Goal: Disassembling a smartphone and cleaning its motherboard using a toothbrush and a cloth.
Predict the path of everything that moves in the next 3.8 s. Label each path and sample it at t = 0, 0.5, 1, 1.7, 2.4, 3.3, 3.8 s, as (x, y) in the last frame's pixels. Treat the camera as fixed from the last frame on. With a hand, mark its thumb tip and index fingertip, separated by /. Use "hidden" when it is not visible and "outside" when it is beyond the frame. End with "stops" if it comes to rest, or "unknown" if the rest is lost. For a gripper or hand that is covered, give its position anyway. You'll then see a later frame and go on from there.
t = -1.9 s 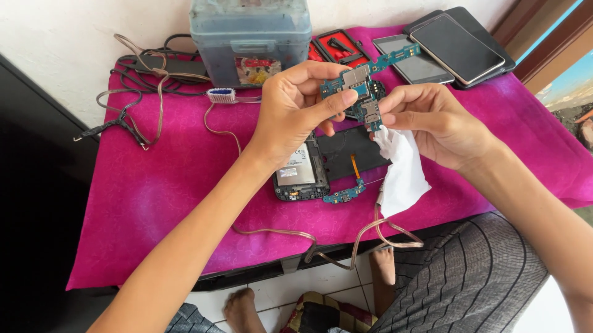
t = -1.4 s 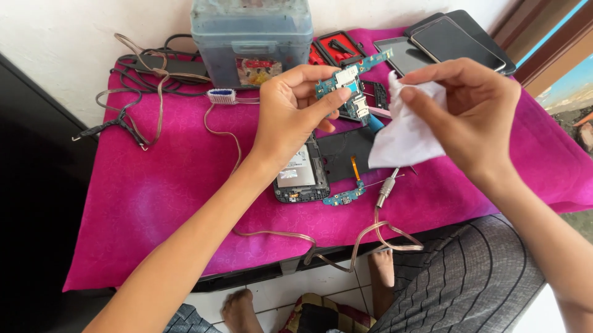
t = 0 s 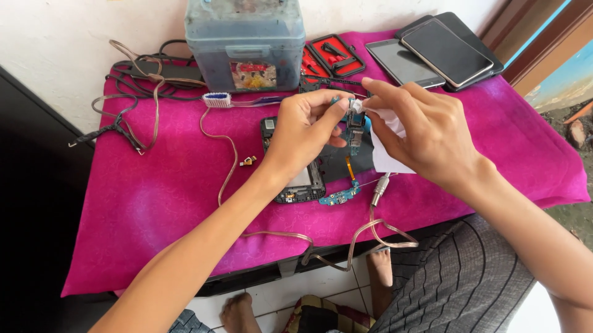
blue phone motherboard: (353, 118) (348, 111) (361, 115) (359, 118) (361, 120) (351, 122) (357, 136)
white cleaning cloth: (388, 148) (386, 143) (417, 143) (405, 148) (410, 144) (388, 161) (397, 151)
left hand: (348, 101)/(358, 98) (368, 122)/(360, 90) (362, 118)/(355, 105) (359, 119)/(359, 107) (361, 118)/(361, 109) (359, 118)/(365, 113) (366, 127)/(369, 120)
right hand: (373, 108)/(368, 83) (371, 103)/(372, 82) (393, 99)/(395, 95) (379, 109)/(377, 108) (390, 95)/(390, 92) (373, 126)/(370, 131) (378, 102)/(375, 113)

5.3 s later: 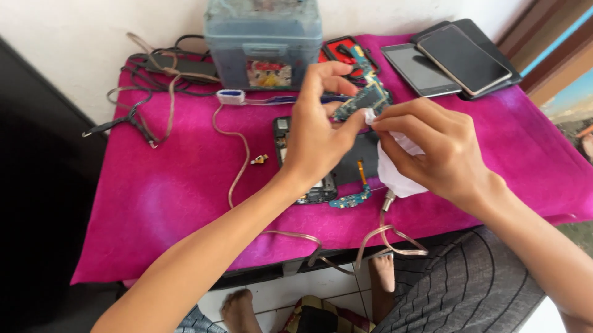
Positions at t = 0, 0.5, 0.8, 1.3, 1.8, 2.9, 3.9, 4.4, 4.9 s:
blue phone motherboard: (365, 95) (293, 49) (320, 66) (299, 58) (296, 59) (290, 58) (291, 54) (290, 55) (307, 67)
white cleaning cloth: (397, 166) (414, 155) (413, 143) stops
tiny phone component with gold flex connector: (259, 160) (259, 160) hidden hidden hidden (271, 144) hidden hidden (343, 95)
left hand: (363, 111)/(348, 71) (291, 63)/(278, 35) (315, 72)/(310, 53) (299, 57)/(292, 46) (298, 49)/(288, 50) (289, 50)/(282, 52) (288, 43)/(284, 43) (289, 45)/(284, 44) (310, 56)/(296, 59)
right hand: (380, 129)/(379, 127) (388, 121)/(386, 111) (365, 137)/(367, 132) (272, 164)/(270, 168) (278, 165)/(271, 174) (272, 138)/(262, 135) (256, 147)/(251, 132) (251, 148)/(249, 140) (346, 97)/(348, 96)

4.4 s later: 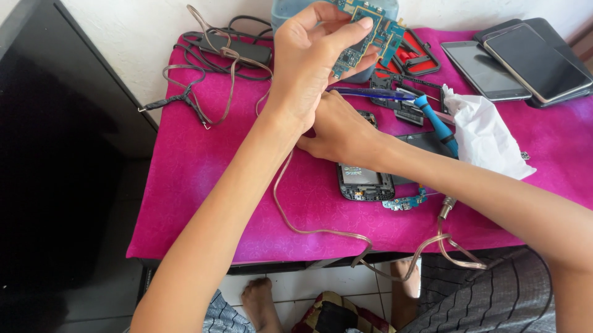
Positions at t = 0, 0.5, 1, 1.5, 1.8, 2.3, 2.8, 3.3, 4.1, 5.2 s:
blue phone motherboard: (367, 36) (382, 50) (419, 92) (426, 99) (425, 100) (426, 102) (425, 99) (426, 98) (428, 100) (428, 105)
tiny phone component with gold flex connector: hidden (408, 85) (461, 83) (456, 91) (455, 92) (455, 94) (453, 94) (454, 95) (467, 85) (459, 98)
left hand: (369, 24)/(361, 23) (388, 38)/(369, 41) (428, 88)/(397, 73) (437, 93)/(426, 77) (436, 95)/(425, 80) (438, 97)/(427, 83) (437, 95)/(427, 80) (440, 94)/(430, 78) (436, 95)/(437, 81) (442, 98)/(438, 87)
right hand: (298, 133)/(298, 124) (413, 87)/(416, 86) (467, 89)/(479, 80) (454, 99)/(471, 98) (455, 102)/(470, 102) (456, 102)/(468, 101) (455, 104)/(470, 102) (458, 103)/(472, 102) (480, 81)/(490, 88) (466, 107)/(472, 108)

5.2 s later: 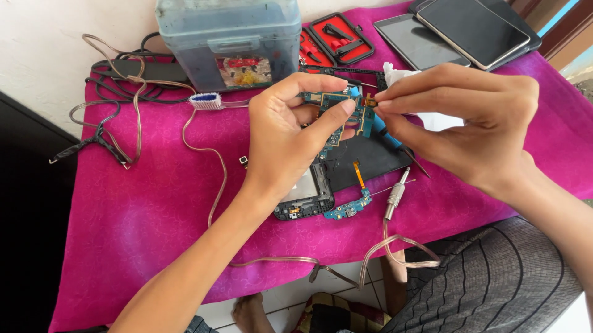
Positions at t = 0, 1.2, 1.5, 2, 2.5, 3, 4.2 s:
left hand: (353, 103)/(347, 91) (356, 105)/(350, 91) (354, 106)/(349, 89) (355, 107)/(350, 90) (356, 106)/(348, 93) (351, 106)/(339, 90) (343, 98)/(331, 89)
right hand: (378, 110)/(383, 112) (376, 115)/(377, 114) (379, 112)/(377, 114) (378, 112)/(375, 115) (379, 115)/(374, 116) (374, 119)/(369, 119) (429, 92)/(443, 66)

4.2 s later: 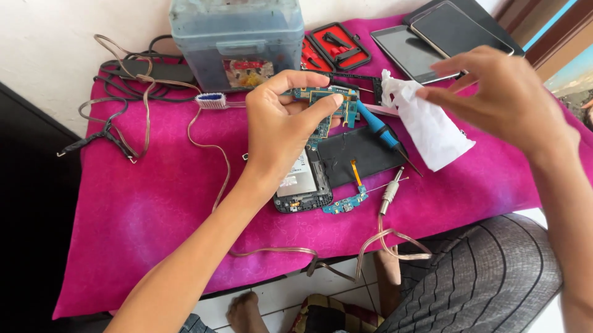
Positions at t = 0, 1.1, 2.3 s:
blue phone motherboard: (329, 107) (273, 65) (282, 58)
left hand: (341, 97)/(329, 89) (274, 52)/(264, 29) (270, 48)/(256, 33)
right hand: (420, 95)/(433, 73) (253, 179)/(248, 173) (278, 176)/(274, 185)

